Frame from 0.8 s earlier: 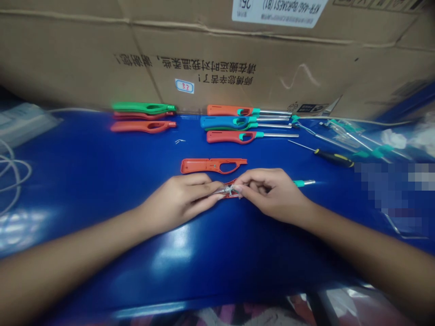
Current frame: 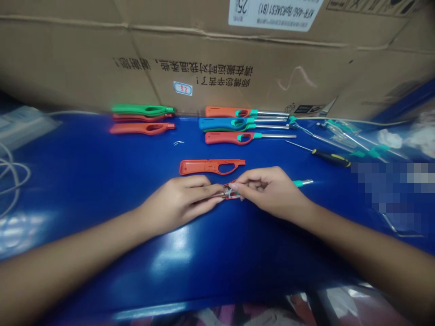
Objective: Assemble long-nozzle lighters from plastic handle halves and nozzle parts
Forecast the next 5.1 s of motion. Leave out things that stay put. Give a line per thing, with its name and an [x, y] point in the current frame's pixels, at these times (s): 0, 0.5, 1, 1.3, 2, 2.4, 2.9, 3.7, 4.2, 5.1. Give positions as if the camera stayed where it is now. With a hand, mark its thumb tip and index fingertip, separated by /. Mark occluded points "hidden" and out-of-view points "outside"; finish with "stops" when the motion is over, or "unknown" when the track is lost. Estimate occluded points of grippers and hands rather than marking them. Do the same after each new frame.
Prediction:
left hand: [218, 203]/[229, 190] [216, 201]/[227, 192] [213, 197]/[224, 186] [210, 197]/[220, 189] [209, 192]/[213, 193] [204, 193]/[211, 192] [209, 199]/[223, 192] [212, 198]/[229, 197] stops
right hand: [232, 186]/[232, 194] [234, 189]/[232, 194] [243, 186]/[236, 184] [248, 186]/[238, 181] [242, 213]/[220, 195] [256, 194]/[243, 189] [261, 192]/[262, 195] [265, 197]/[265, 205] [254, 191]/[261, 197] [240, 197]/[236, 197]

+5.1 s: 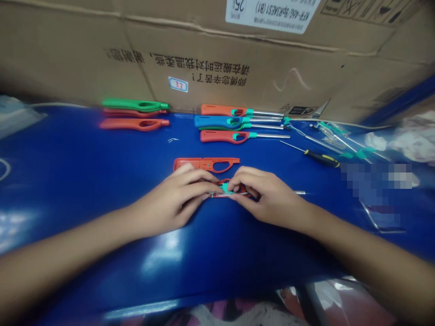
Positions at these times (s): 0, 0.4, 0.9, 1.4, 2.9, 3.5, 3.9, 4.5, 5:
right hand: [234, 195]/[229, 195] [236, 193]/[232, 196] [242, 191]/[237, 195] [242, 193]/[238, 199] stops

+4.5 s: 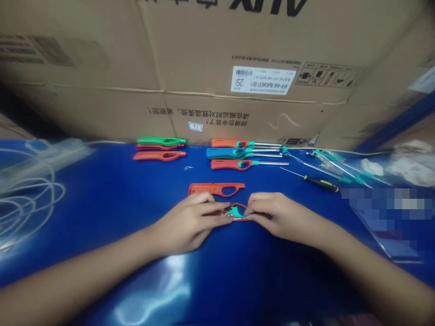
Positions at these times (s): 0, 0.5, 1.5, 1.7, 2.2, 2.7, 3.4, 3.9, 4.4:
orange handle half cover: [216, 189] [216, 189] [216, 189] [216, 189] [217, 190] [234, 182] [227, 205] stops
left hand: [216, 222]/[236, 220] [216, 221]/[235, 220] [217, 221]/[235, 218] [217, 221]/[234, 218] [221, 223]/[237, 220] [218, 217]/[226, 214] [216, 214]/[225, 196] [218, 218]/[224, 203] [218, 219]/[222, 205]
right hand: [247, 215]/[245, 222] [247, 215]/[247, 222] [246, 216]/[248, 222] [246, 216]/[247, 222] [248, 198]/[233, 194] [252, 194]/[252, 196] [251, 194]/[243, 195] [244, 215]/[238, 198] [242, 214]/[237, 201]

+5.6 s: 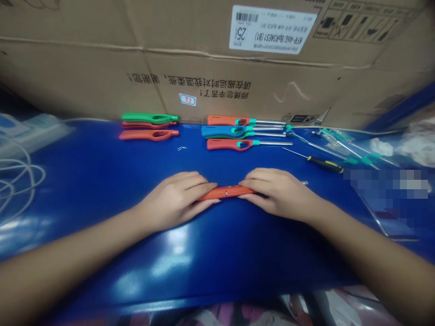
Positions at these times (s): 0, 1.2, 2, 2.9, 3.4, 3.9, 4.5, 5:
orange lighter body with metal nozzle: [230, 193] [228, 188] [227, 198] [229, 190] [232, 189] [228, 174] [228, 185] [224, 192]
orange handle half cover: [226, 191] [223, 185] [221, 197] [223, 189] [226, 188] [218, 177] [219, 187] [215, 194]
left hand: [215, 202]/[218, 188] [214, 178]/[220, 182] [221, 209]/[226, 195] [217, 200]/[221, 188] [214, 197]/[219, 186] [210, 187]/[214, 179] [210, 198]/[222, 184] [212, 203]/[220, 196]
right hand: [243, 197]/[240, 191] [237, 201]/[229, 180] [235, 205]/[227, 194] [245, 192]/[242, 187] [250, 188]/[253, 188] [280, 165]/[279, 165] [252, 185]/[245, 178] [252, 193]/[243, 188]

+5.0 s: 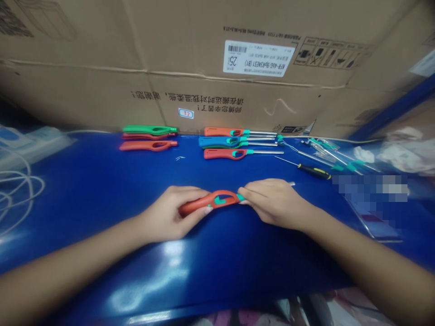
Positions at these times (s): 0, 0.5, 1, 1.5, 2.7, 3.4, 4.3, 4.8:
orange lighter body with metal nozzle: [221, 199] [226, 198] [229, 192] [231, 193] [227, 192] stops
orange handle half cover: [212, 201] [220, 200] [223, 192] stops
black and yellow screwdriver: [309, 169] [309, 169] [309, 169] hidden [261, 169] [256, 176] [249, 181] [239, 185]
small silver screw: hidden hidden hidden hidden hidden hidden [191, 161] [198, 173]
left hand: [209, 210]/[216, 203] [211, 208]/[219, 194] [211, 202]/[216, 187] [210, 200]/[214, 185] [175, 162]/[174, 158] [177, 158]/[177, 158] [190, 160]/[189, 164] [195, 168]/[194, 171]
right hand: [246, 200]/[238, 195] [244, 198]/[239, 197] [255, 190]/[259, 189] [279, 170]/[283, 161] [263, 172]/[261, 169] [259, 180]/[256, 176] [252, 185]/[248, 181] [245, 191]/[240, 185]

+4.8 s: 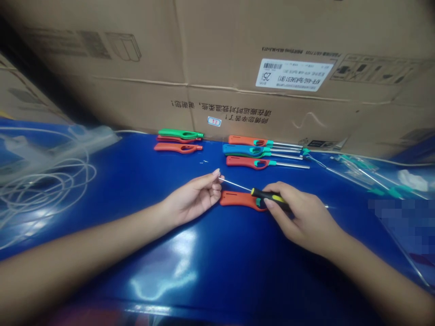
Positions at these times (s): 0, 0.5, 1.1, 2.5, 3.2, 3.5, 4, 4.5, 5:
black and yellow screwdriver: [264, 195] [266, 194] [293, 189] [274, 201] [283, 197] [285, 196] [282, 210] [283, 215] [284, 205]
small silver screw: [220, 177] [220, 175] [237, 195] [227, 215] [234, 212] [235, 211] [232, 219] [234, 219] [238, 219]
left hand: [219, 172]/[219, 175] [219, 171]/[217, 175] [223, 183]/[226, 174] [224, 218]/[229, 213] [235, 216]/[238, 213] [236, 216]/[238, 214] [234, 224]/[231, 221] [234, 222]/[232, 221] [240, 222]/[238, 219]
right hand: [268, 202]/[263, 195] [270, 200]/[265, 194] [291, 181]/[290, 180] [268, 192]/[271, 198] [284, 185]/[281, 192] [288, 183]/[283, 191] [276, 203]/[279, 207] [275, 212]/[280, 212] [279, 211]/[283, 189]

